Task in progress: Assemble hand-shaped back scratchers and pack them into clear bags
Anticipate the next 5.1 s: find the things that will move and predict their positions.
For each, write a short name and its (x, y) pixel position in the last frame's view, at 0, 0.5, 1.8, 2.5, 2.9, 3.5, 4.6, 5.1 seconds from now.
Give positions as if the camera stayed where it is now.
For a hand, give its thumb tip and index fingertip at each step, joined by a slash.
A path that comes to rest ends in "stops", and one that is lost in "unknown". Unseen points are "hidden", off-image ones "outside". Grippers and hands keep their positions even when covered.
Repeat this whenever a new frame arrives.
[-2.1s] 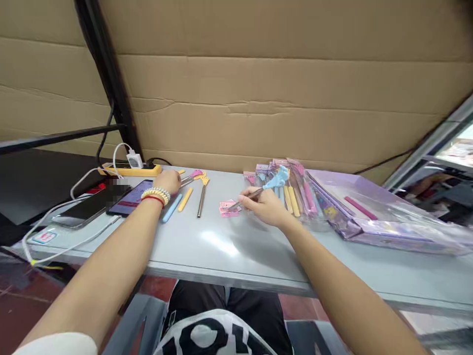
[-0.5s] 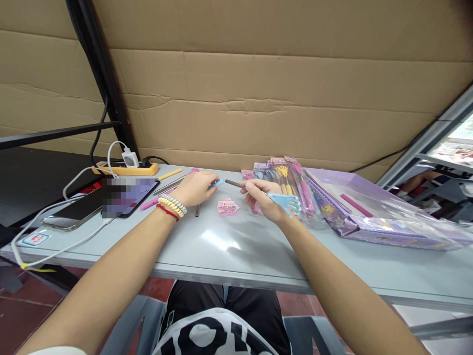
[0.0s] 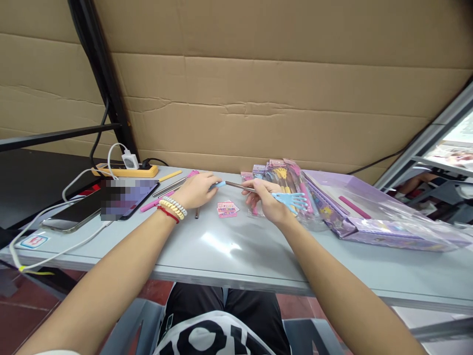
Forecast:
telescopic metal rod with blue hand-shaped head: (266, 194) (274, 187) (272, 189) (272, 189) (261, 190) (250, 178) (255, 183) (260, 184)
light blue handle sleeve: (217, 185) (217, 181) (217, 191) (217, 190) (210, 185) (198, 177) (207, 185) (212, 188)
left hand: (218, 187)/(221, 184) (219, 182)/(224, 180) (228, 191)/(227, 192) (227, 191)/(224, 193) (218, 187)/(210, 192) (200, 177)/(197, 178) (207, 188)/(199, 192) (210, 193)/(203, 196)
right hand: (253, 179)/(242, 187) (264, 175)/(250, 182) (261, 182)/(252, 189) (260, 183)/(249, 190) (249, 181)/(245, 195) (265, 171)/(267, 176) (268, 177)/(277, 178) (271, 175)/(278, 177)

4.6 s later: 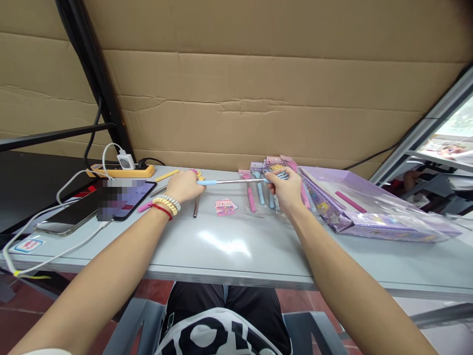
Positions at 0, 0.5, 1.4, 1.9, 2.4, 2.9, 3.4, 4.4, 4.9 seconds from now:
telescopic metal rod with blue hand-shaped head: (253, 180) (257, 181) (256, 183) (256, 184) (250, 181) (255, 189) (257, 190) (255, 191) (261, 188)
light blue handle sleeve: (205, 183) (209, 186) (216, 190) (217, 191) (211, 181) (222, 192) (225, 193) (229, 196) (234, 197)
left hand: (205, 186)/(196, 191) (208, 192)/(200, 195) (212, 197)/(205, 201) (215, 200)/(207, 203) (210, 185)/(207, 187) (225, 195)/(222, 196) (229, 195)/(227, 196) (232, 197)/(227, 203) (234, 203)/(240, 197)
right hand: (265, 174)/(274, 175) (268, 172)/(275, 174) (269, 174)/(273, 175) (266, 175)/(270, 177) (260, 174)/(259, 178) (262, 182)/(266, 189) (266, 183)/(268, 189) (262, 185)/(263, 189) (267, 179)/(269, 182)

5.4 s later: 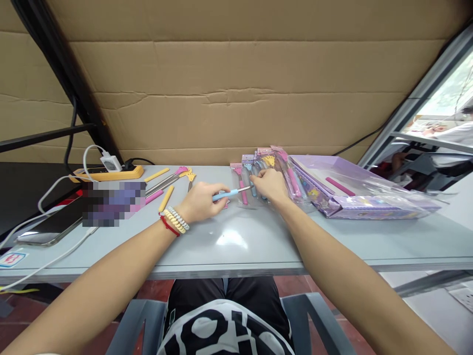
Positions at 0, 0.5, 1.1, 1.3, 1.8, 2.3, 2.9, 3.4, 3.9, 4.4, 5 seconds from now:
telescopic metal rod with blue hand-shaped head: (249, 187) (249, 184) (247, 185) (247, 184) (262, 173) (246, 171) (244, 168) (241, 170) (244, 162) (247, 158) (246, 169)
light blue handle sleeve: (225, 194) (226, 189) (224, 190) (225, 190) (238, 194) (236, 209) (235, 210) (233, 211) (234, 210) (226, 185) (216, 192)
left hand: (227, 199)/(229, 196) (228, 193)/(223, 193) (228, 192)/(221, 194) (228, 192)/(222, 196) (242, 197)/(233, 211) (245, 215)/(233, 221) (243, 217)/(233, 221) (241, 218)/(235, 222) (243, 215)/(232, 219) (231, 187)/(228, 195) (225, 182)/(216, 199)
right hand: (254, 179)/(257, 186) (256, 174)/(256, 182) (254, 175)/(254, 182) (253, 175)/(255, 181) (273, 150)/(271, 155) (235, 144)/(247, 157) (221, 141)/(243, 160) (216, 147)/(235, 168) (223, 142)/(240, 162) (248, 152)/(245, 158) (222, 185)/(220, 185)

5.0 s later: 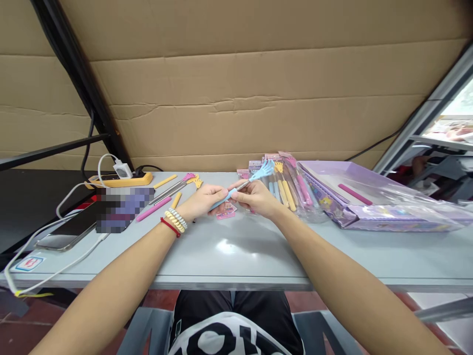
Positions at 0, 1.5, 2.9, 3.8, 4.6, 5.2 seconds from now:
telescopic metal rod with blue hand-shaped head: (254, 177) (237, 181) (256, 163) (259, 169) (236, 183) (234, 184)
light blue handle sleeve: (224, 199) (204, 188) (129, 169) (164, 183) (180, 191) (182, 193)
left hand: (233, 190)/(223, 206) (220, 187)/(225, 187) (165, 166)/(168, 167) (201, 180)/(204, 183) (216, 186)/(219, 188) (219, 188)/(221, 190)
right hand: (229, 193)/(227, 193) (237, 175)/(242, 178) (371, 158)/(366, 159) unknown

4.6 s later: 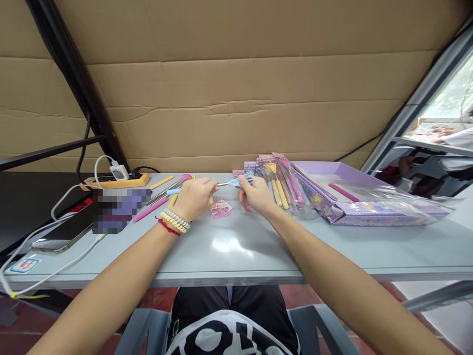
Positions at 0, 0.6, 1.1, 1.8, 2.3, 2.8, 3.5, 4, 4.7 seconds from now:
telescopic metal rod with blue hand-shaped head: (232, 183) (230, 185) (236, 170) (253, 163) (252, 165) (253, 168) (239, 173) (237, 185) (231, 186)
light blue handle sleeve: (177, 191) (179, 194) (168, 180) hidden hidden (147, 172) (164, 178) (184, 192) (183, 191)
left hand: (213, 186)/(215, 188) (216, 188)/(217, 190) (203, 175)/(204, 177) (159, 168)/(164, 169) (161, 172)/(163, 171) (161, 173)/(161, 173) (196, 175)/(197, 178) (223, 187)/(219, 193) (218, 189)/(215, 193)
right hand: (238, 172)/(242, 192) (231, 177)/(234, 192) (265, 160)/(263, 177) (363, 155)/(350, 166) (358, 151)/(342, 162) (354, 162)/(347, 159) (273, 158)/(274, 165) (237, 179)/(241, 183) (231, 190)/(236, 185)

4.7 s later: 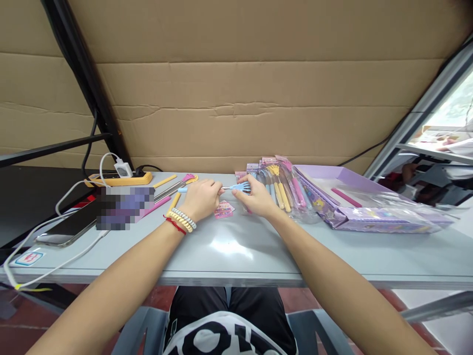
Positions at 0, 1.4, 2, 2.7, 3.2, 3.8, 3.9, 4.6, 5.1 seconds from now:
telescopic metal rod with blue hand-shaped head: (234, 187) (253, 163) (257, 170) (236, 185) (237, 184) (259, 178) (259, 179) (258, 170) (248, 177)
light blue handle sleeve: (186, 190) hidden (125, 169) (162, 187) (188, 200) (229, 190) (228, 191) (229, 194) (227, 199)
left hand: (220, 190)/(217, 194) (154, 161)/(157, 162) (158, 171)/(161, 170) (220, 190)/(220, 194) (223, 192)/(221, 195) (231, 191)/(223, 200) (231, 193)/(223, 201) (233, 200)/(222, 205) (233, 201)/(220, 207)

